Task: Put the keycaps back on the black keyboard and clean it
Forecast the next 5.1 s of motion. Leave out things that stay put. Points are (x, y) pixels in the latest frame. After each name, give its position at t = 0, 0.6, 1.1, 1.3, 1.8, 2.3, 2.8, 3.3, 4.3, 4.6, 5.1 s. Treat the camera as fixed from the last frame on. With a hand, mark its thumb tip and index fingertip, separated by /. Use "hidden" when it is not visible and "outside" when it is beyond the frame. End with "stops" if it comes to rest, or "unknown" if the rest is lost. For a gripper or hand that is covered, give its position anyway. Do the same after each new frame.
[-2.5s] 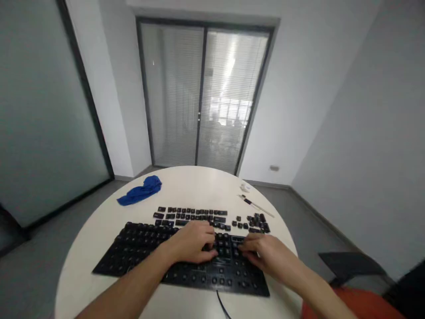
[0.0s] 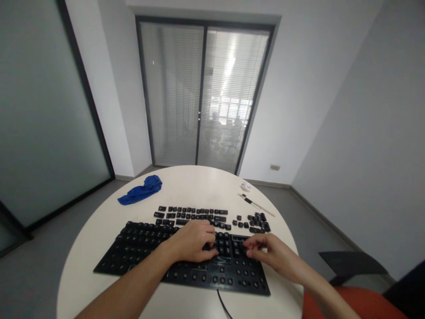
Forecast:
small black keycap: (247, 248) (243, 251) (239, 253) (240, 253) (236, 252) stops
small black keycap: (257, 214) (257, 214) (257, 214) (257, 214) (256, 213) (256, 213) (250, 214) (247, 253) stops
right hand: (246, 252)/(243, 248) (248, 254)/(242, 256) (248, 256)/(242, 257) (247, 256)/(243, 258) (253, 221)/(249, 223) (256, 213)/(253, 213) (250, 211)/(247, 212) (249, 254)/(247, 257) (253, 258)/(244, 259) (252, 256)/(244, 262) (254, 258)/(251, 265)

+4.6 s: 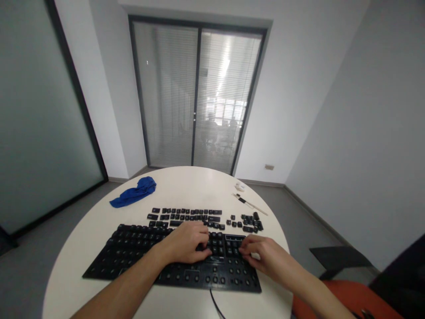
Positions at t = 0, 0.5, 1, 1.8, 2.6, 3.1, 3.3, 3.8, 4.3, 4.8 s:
black keyboard: (175, 260) (175, 260) (175, 260) (175, 260) (175, 260) (175, 260) (175, 260) (175, 260) (176, 260) (194, 260)
small black keycap: (256, 214) (256, 214) (256, 214) (258, 213) (252, 249) (252, 250) (251, 250) (249, 251) hidden hidden
left hand: (208, 252)/(201, 250) (209, 251)/(202, 249) (210, 252)/(203, 250) (211, 253)/(203, 250) (209, 252)/(202, 250) (210, 252)/(202, 250) (209, 253)/(203, 250) (209, 252)/(202, 249) (202, 229)/(198, 234) (167, 207)/(164, 204)
right hand: (247, 254)/(240, 261) (249, 257)/(247, 263) (247, 256)/(248, 261) (259, 212)/(258, 214) (250, 254)/(252, 251) (249, 253)/(253, 249) (249, 253)/(248, 244) (251, 257)/(250, 248) (206, 272)/(200, 233) (232, 271)/(219, 246)

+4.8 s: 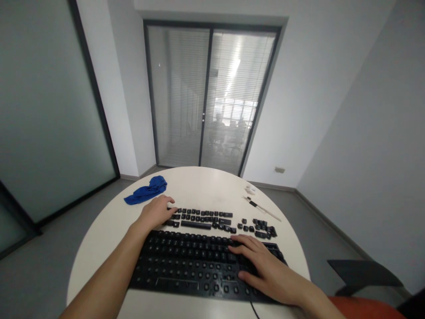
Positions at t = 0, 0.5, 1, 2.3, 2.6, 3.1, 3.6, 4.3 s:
wide black keycap: (167, 209) (167, 209) (166, 209) (171, 198) (190, 216) (169, 226) (143, 244) (143, 244)
left hand: (177, 207)/(174, 203) (170, 206)/(166, 203) (169, 207)/(166, 204) (175, 199)/(175, 200) (191, 218)/(190, 219) (167, 228)/(172, 224) (144, 246)/(151, 243) (143, 247)/(146, 244)
right hand: (243, 277)/(230, 250) (196, 229)/(194, 222) (188, 230)/(187, 217) (191, 224)/(189, 210) (189, 225)/(187, 214) (185, 232)/(184, 226) (186, 230)/(185, 229) (151, 268)/(142, 250)

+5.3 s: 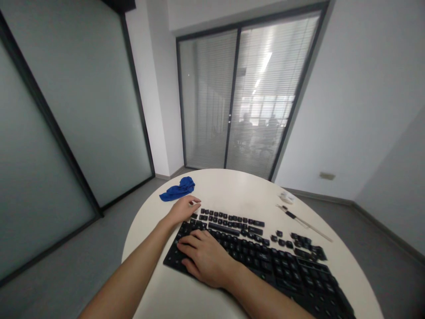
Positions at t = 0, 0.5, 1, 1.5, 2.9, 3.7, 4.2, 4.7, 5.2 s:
wide black keycap: (195, 204) (187, 210) (194, 211) (201, 218) (175, 248) stops
left hand: (200, 204)/(201, 203) (193, 213)/(195, 209) (193, 210)/(194, 207) (199, 221)/(201, 215) (188, 215)/(190, 221) stops
right hand: (182, 264)/(176, 250) (183, 263)/(176, 248) (189, 247)/(183, 238) (200, 228)/(198, 224) (176, 259)/(172, 251) (181, 257)/(171, 252) stops

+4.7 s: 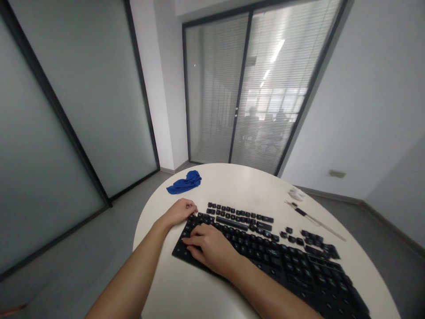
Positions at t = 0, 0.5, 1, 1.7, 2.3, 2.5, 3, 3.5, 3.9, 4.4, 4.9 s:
wide black keycap: (184, 242) (185, 242) (182, 247) (185, 243) (183, 242) (185, 242) (184, 243) (185, 242) (193, 228) (186, 239) (185, 241)
right hand: (188, 249)/(181, 243) (189, 247)/(183, 244) (188, 252)/(179, 252) (187, 248)/(182, 243) (187, 248)/(180, 245) (187, 247)/(180, 242) (190, 248)/(182, 245) (189, 247)/(181, 242) (192, 230)/(189, 228) (188, 243)/(184, 238) (186, 246)/(181, 239)

